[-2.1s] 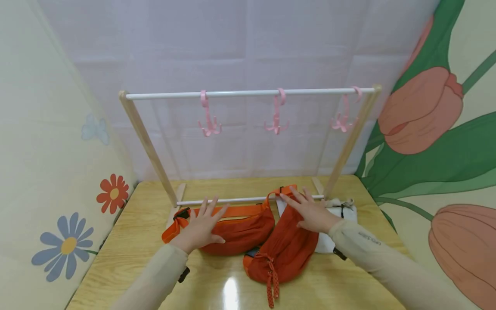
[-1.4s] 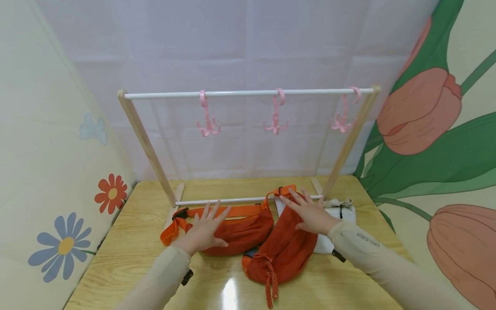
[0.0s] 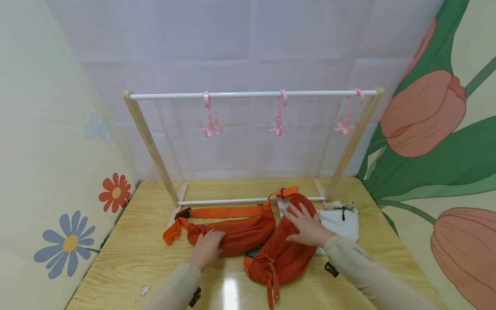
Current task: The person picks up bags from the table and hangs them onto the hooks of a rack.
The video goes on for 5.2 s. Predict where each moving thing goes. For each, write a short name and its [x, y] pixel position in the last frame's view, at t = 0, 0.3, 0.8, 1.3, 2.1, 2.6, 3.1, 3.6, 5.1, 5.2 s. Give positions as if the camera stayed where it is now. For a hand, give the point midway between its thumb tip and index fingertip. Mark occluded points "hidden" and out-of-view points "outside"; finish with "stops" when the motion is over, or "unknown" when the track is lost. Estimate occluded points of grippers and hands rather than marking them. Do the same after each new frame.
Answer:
rust-orange waist bag with orange strap: [235, 234] [235, 234] [236, 228] [244, 221] [251, 210] [254, 209] [263, 217] [266, 221] [273, 227] [273, 229]
left hand: [226, 246] [224, 247] [225, 238] [230, 234] [245, 240] [238, 235] [219, 216] [229, 221] [206, 196] [205, 193]
right hand: [286, 224] [284, 228] [278, 223] [270, 210] [269, 202] [274, 197] [280, 198] [284, 198] [298, 213] [299, 215]

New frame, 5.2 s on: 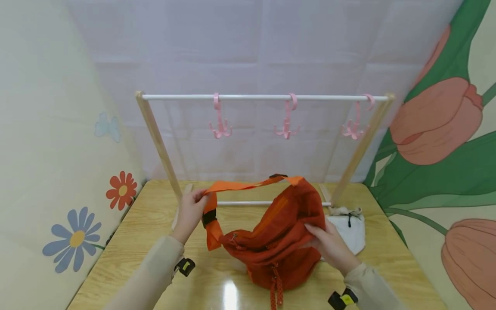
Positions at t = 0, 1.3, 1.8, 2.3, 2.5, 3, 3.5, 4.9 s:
rust-orange waist bag with orange strap: [279, 232] [258, 247] [235, 234] [246, 244] [246, 245] [239, 238] [245, 243] [257, 233]
left hand: [211, 194] [222, 164] [227, 162] [224, 165] [226, 165] [224, 165] [218, 168] [197, 174]
right hand: [306, 219] [287, 251] [289, 233] [271, 213] [266, 214] [261, 216] [265, 218] [283, 182]

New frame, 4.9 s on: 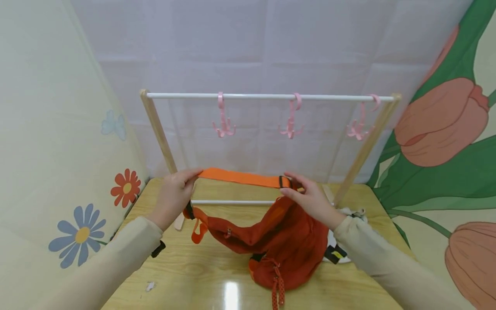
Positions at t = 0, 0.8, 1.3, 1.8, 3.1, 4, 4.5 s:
rust-orange waist bag with orange strap: [260, 232] [254, 222] [253, 216] [252, 210] [251, 198] [248, 192] [246, 188]
left hand: [201, 173] [196, 162] [194, 156] [191, 150] [186, 137] [183, 130] [181, 127]
right hand: [286, 182] [283, 165] [280, 154] [278, 145] [270, 128] [267, 119] [264, 115]

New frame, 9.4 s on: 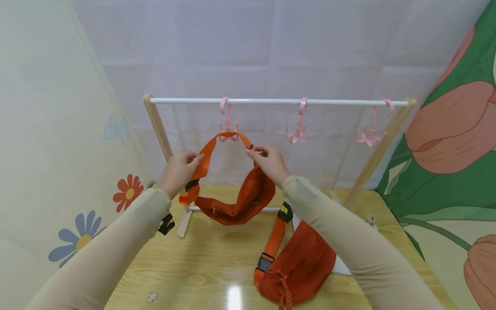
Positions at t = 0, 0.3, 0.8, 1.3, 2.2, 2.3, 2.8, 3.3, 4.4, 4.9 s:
left hand: [205, 160] [207, 159] [210, 160] [207, 164] [200, 181] [200, 183] [202, 191] [210, 200] [221, 222] [224, 228]
right hand: [251, 149] [251, 149] [251, 149] [252, 153] [264, 160] [266, 161] [275, 166] [280, 169] [289, 176] [292, 179]

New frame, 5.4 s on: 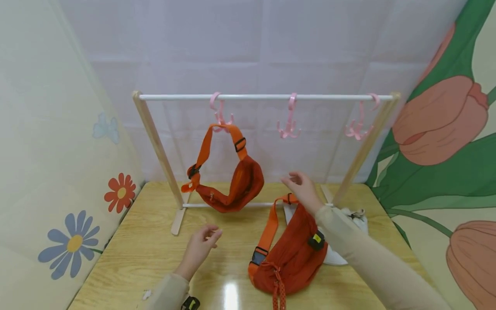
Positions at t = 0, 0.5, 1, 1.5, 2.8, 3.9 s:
left hand: [221, 232] [229, 241] [234, 250] [243, 259] [256, 274] [246, 256]
right hand: [288, 177] [295, 185] [301, 192] [300, 202] [304, 215] [317, 209]

